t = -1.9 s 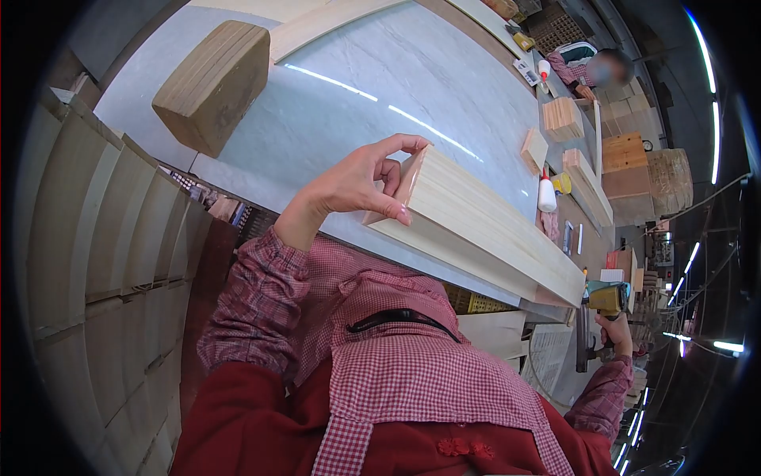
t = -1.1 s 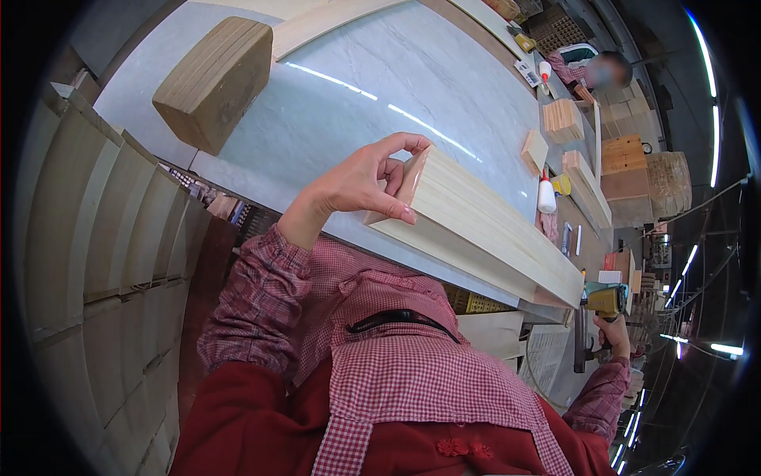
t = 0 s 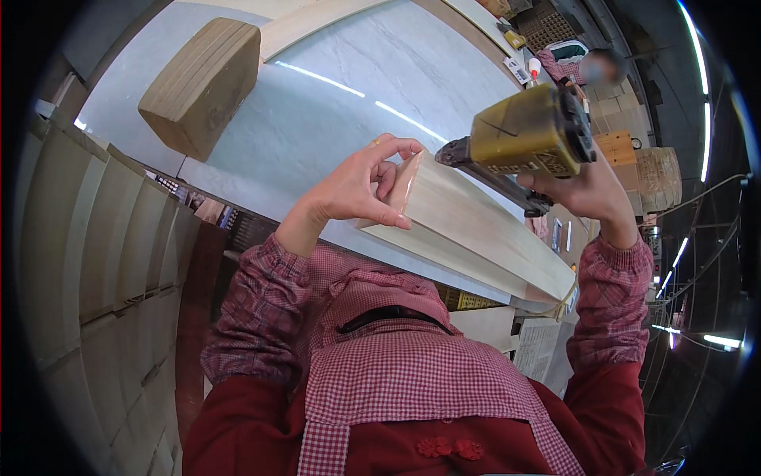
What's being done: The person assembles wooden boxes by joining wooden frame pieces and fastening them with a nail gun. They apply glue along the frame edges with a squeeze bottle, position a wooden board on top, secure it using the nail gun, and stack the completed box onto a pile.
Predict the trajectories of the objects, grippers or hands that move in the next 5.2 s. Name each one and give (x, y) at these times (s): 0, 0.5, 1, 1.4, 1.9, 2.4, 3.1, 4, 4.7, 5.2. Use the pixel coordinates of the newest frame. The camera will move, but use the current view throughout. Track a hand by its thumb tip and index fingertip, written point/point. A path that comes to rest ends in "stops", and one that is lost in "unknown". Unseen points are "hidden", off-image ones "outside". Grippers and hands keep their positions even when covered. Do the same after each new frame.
rectangular wooden box frame: (478, 232) (478, 231) (475, 237) (475, 237) (477, 246) (477, 248) (470, 227) (491, 235) (452, 185) (486, 201)
yellow pneumatic nail gun: (526, 145) (510, 135) (509, 158) (505, 155) (509, 187) (505, 188) (608, 259) (552, 269) stops
white glue bottle with red nozzle: (535, 184) (535, 184) (535, 184) (535, 184) (535, 184) (535, 184) (535, 184) (535, 184) (535, 184) (555, 187)
left hand: (404, 233)/(420, 157) (405, 233)/(420, 154) (404, 232)/(419, 156) (404, 230)/(420, 153) (396, 207)/(401, 165) (392, 204)/(399, 165) (304, 200)/(312, 182) (380, 105)/(363, 131) (331, 136)/(330, 110) (423, 215)/(441, 184)
right hand: (519, 188)/(524, 134) (504, 184)/(506, 135) (504, 213)/(508, 152) (500, 212)/(500, 150) (502, 234)/(510, 174) (499, 237)/(506, 179) (598, 269)/(602, 267) (583, 267)/(566, 266) (559, 201)/(552, 199) (552, 189)/(561, 191)

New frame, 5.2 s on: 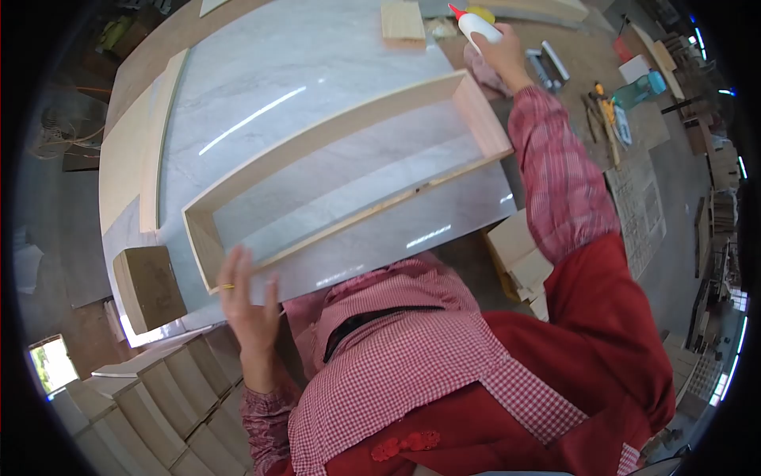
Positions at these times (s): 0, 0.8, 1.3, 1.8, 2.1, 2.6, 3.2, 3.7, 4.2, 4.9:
rectangular wooden box frame: (345, 176) (314, 175) (319, 170) (309, 176) (311, 177) (304, 179) (313, 178) (321, 174) (334, 161) (341, 155)
white glue bottle with red nozzle: (478, 29) (305, 198) (306, 217) (283, 179) (260, 161) (283, 142) (364, 104) (435, 81) (500, 67) (528, 89)
left hand: (272, 277)/(251, 251) (329, 264)/(315, 241) (335, 268)/(325, 250) (331, 266)/(313, 242) (327, 265)/(310, 241) (323, 262)/(305, 239) (324, 260)/(304, 236) (324, 259)/(304, 236) stops
right hand: (475, 35)/(493, 25) (256, 265)/(243, 224) (258, 284)/(231, 250) (231, 245)/(211, 213) (209, 223)/(191, 194) (226, 196)/(210, 164) (315, 142)/(318, 102) (411, 97)/(430, 63) (495, 72)/(517, 50) (532, 99)/(555, 78)

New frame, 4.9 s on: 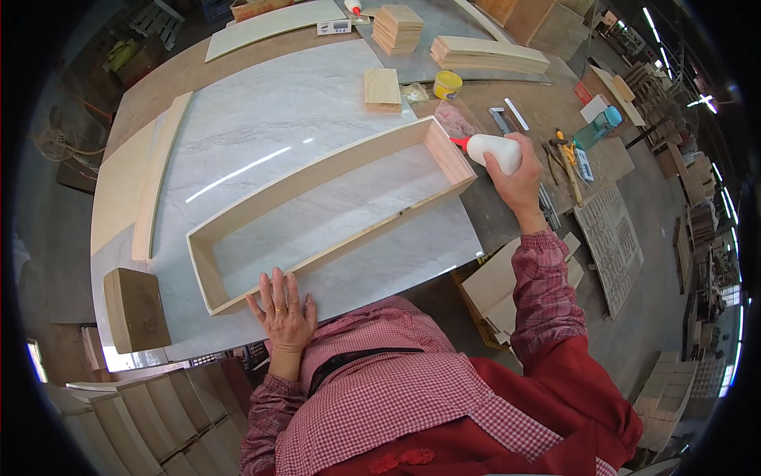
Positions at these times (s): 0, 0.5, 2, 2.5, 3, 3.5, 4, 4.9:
rectangular wooden box frame: (331, 209) (331, 213) (313, 221) (320, 222) (327, 219) (328, 217) (331, 214) (342, 203)
white glue bottle with red nozzle: (492, 152) (520, 196) (326, 286) (401, 260) (456, 240) (468, 232) (508, 211) (439, 107)
left hand: (307, 298)/(291, 272) (306, 297)/(291, 270) (319, 311)/(312, 297) (317, 311)/(309, 295) (319, 307)/(313, 293) (319, 306)/(313, 292) (319, 306)/(313, 291) (312, 266)/(316, 230)
right hand: (490, 158)/(508, 136) (517, 203)/(537, 183) (322, 304)/(320, 271) (400, 274)/(414, 243) (454, 250)/(475, 224) (466, 240)/(488, 217) (505, 215)/(527, 200) (443, 107)/(456, 105)

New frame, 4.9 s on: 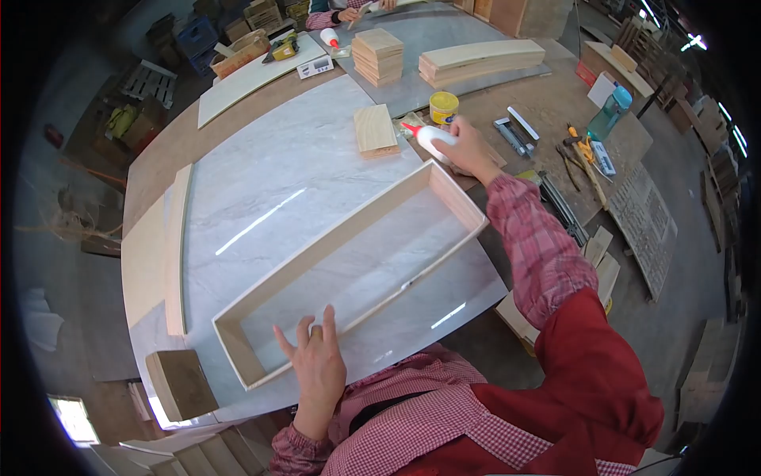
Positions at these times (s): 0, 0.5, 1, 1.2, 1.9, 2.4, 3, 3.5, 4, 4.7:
rectangular wooden box frame: (351, 271) (341, 293) (340, 277) (341, 277) (360, 278) (352, 295) (304, 324) (304, 324) (323, 353) (350, 334)
thin plywood board: (511, 312) (511, 312) (511, 312) (511, 312) (569, 272) (591, 379) (390, 238) (281, 335) (283, 333) (322, 309)
left hand: (329, 341)/(327, 309) (290, 359)/(290, 322) (293, 364)/(278, 316) (290, 367)/(270, 323) (304, 369)/(296, 332) (286, 377)/(277, 346) (240, 405)/(226, 396) (232, 400)/(221, 391) (225, 399)/(218, 393) (220, 393)/(214, 386)
right hand: (438, 143)/(453, 137) (474, 139)/(476, 143) (586, 310)/(583, 318) (542, 319)/(548, 328) (526, 315)/(530, 323) (560, 424)/(550, 430) (583, 219)/(589, 238) (388, 203)/(421, 202) (370, 213)/(400, 211) (367, 228)/(394, 217)

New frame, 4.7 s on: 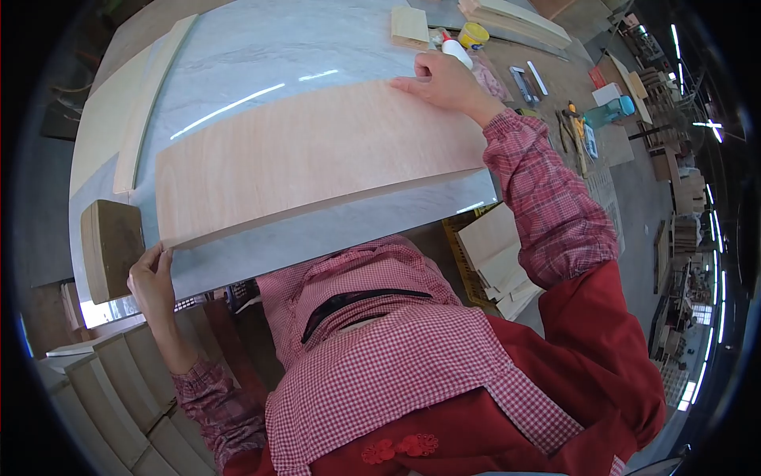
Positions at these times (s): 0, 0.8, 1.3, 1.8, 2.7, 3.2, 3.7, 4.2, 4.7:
yellow pneumatic nail gun: (531, 140) (531, 140) (531, 140) (531, 140) (529, 135) (540, 138) (523, 133) (524, 136) (497, 137)
thin plywood board: (321, 155) (341, 149) (332, 141) (324, 134) (334, 139) (322, 148) (319, 152) (320, 143) (317, 150)
left hand: (166, 253)/(159, 246) (167, 248)/(162, 242) (170, 276)/(167, 271) (391, 165)/(397, 143) (452, 149)/(450, 141) (449, 149)/(447, 147) (448, 149)/(446, 150) (224, 214)/(178, 194) (220, 252)/(203, 235)
right hand: (400, 83)/(431, 81) (497, 171)/(497, 165) (482, 146)/(482, 143) (482, 139)/(484, 138) (531, 156)/(541, 140) (540, 157)/(544, 134) (522, 162)/(525, 139) (520, 164)/(523, 138) (496, 169)/(503, 140)

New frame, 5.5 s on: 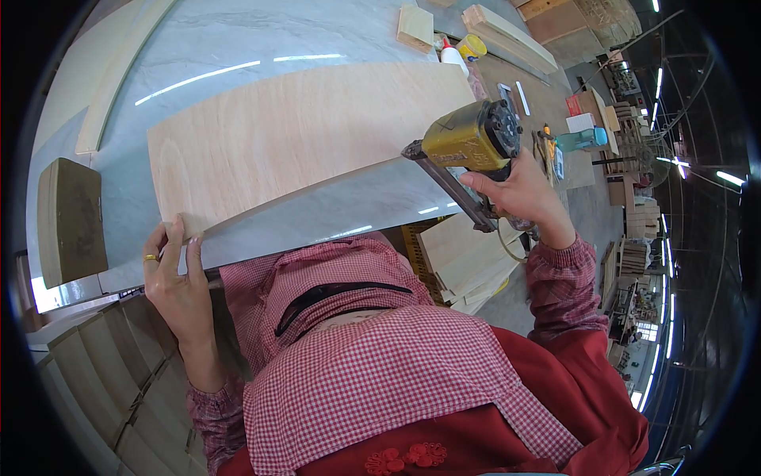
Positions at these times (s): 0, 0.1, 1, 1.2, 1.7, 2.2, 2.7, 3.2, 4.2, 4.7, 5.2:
rectangular wooden box frame: hidden hidden hidden hidden (188, 189) (201, 227) (213, 220) (212, 219) (232, 178) (245, 155) (237, 160)
yellow pneumatic nail gun: (467, 146) (466, 146) (388, 173) (391, 178) (288, 216) (255, 245) (250, 260) (223, 252) (333, 213) (500, 139) (487, 193)
thin plywood board: (315, 133) (315, 133) (295, 142) (294, 143) (259, 151) (263, 151) (279, 143) (265, 130) (223, 128) (267, 97) (275, 118)
left hand: (192, 241)/(177, 219) (194, 240)/(179, 217) (227, 240)/(214, 218) (227, 240)/(215, 217) (215, 250)/(209, 224) (178, 160)/(168, 138) (193, 156)/(183, 133) (194, 156)/(184, 134) (212, 273)/(187, 241) (202, 113)/(190, 97) (132, 57)/(129, 62)
right hand: (463, 180)/(472, 150) (462, 179)/(471, 149) (396, 214)/(402, 175) (397, 217)/(408, 183) (322, 256)/(325, 196) (292, 282)/(298, 214) (289, 293)/(285, 231) (268, 287)/(270, 228) (377, 242)/(383, 213) (496, 162)/(507, 145) (491, 236)/(494, 206)

